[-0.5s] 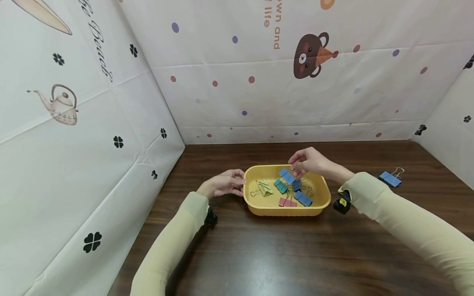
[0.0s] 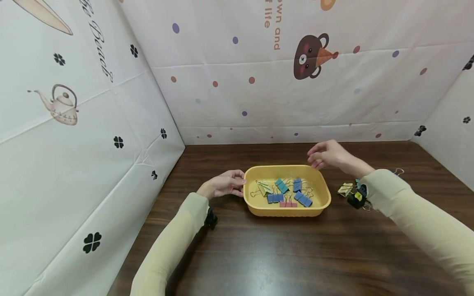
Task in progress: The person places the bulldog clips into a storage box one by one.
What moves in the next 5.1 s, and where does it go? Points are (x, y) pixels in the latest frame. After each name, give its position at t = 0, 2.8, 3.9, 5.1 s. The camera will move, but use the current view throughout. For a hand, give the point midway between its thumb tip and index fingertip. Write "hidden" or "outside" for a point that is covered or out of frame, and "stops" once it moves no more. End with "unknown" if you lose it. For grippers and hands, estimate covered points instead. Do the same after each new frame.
blue bulldog clip: (395, 173) (388, 179) (355, 160) (317, 160)
right hand: (313, 156) (401, 168) (366, 148) (325, 148)

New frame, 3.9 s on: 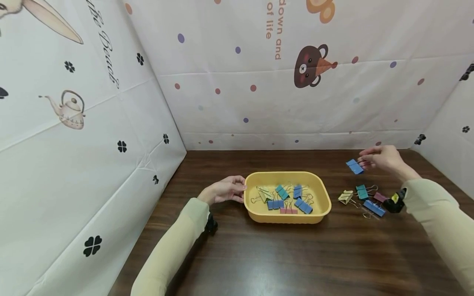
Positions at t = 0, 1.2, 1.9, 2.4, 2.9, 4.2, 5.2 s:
blue bulldog clip: (355, 167) (316, 166) (303, 179) (297, 198) stops
right hand: (366, 155) (325, 155) (308, 168) (308, 178) (347, 162) (376, 186) (369, 174)

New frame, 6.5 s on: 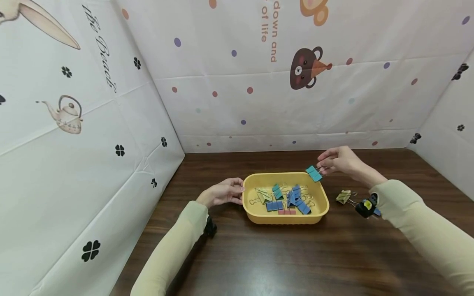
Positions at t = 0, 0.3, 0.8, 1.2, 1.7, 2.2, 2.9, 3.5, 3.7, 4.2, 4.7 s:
teal bulldog clip: (314, 173) (306, 177) (296, 185) (291, 189) stops
yellow bulldog clip: (344, 197) (344, 197) (344, 197) (344, 197) (343, 199) (342, 197) (336, 186) (327, 172) (320, 171) (306, 176) (296, 199)
right hand: (324, 161) (314, 165) (304, 172) (323, 171) (341, 189) (343, 194) (340, 187) (328, 174) (321, 173) (306, 179) (301, 183)

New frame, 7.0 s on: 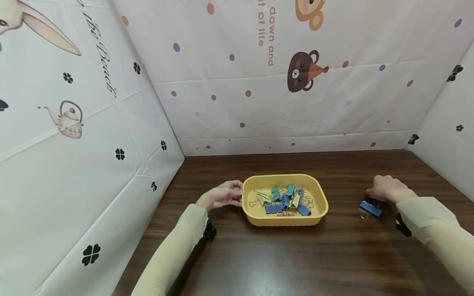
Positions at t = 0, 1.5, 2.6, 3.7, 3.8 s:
pink bulldog clip: (378, 197) hidden hidden (298, 184) (298, 185)
right hand: (380, 196) (341, 171) (309, 175) (307, 179) (313, 177)

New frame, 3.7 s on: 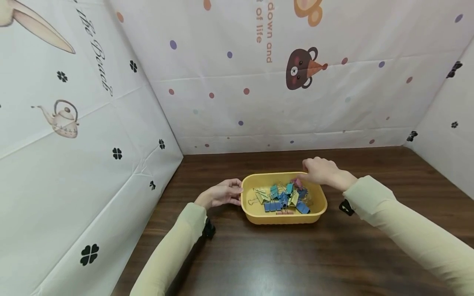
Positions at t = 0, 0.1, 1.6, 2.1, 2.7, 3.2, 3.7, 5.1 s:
blue bulldog clip: hidden hidden (369, 207) (366, 205) (352, 197) (349, 199) (346, 192) (297, 166)
right hand: (306, 177) (312, 176) (362, 197) (363, 196) (352, 190) (350, 194) (344, 186) (302, 168)

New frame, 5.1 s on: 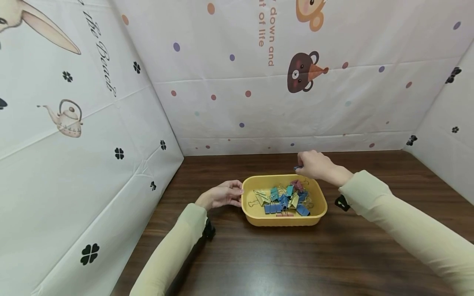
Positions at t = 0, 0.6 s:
blue bulldog clip: (298, 169) (283, 176)
right hand: (302, 170) (286, 179)

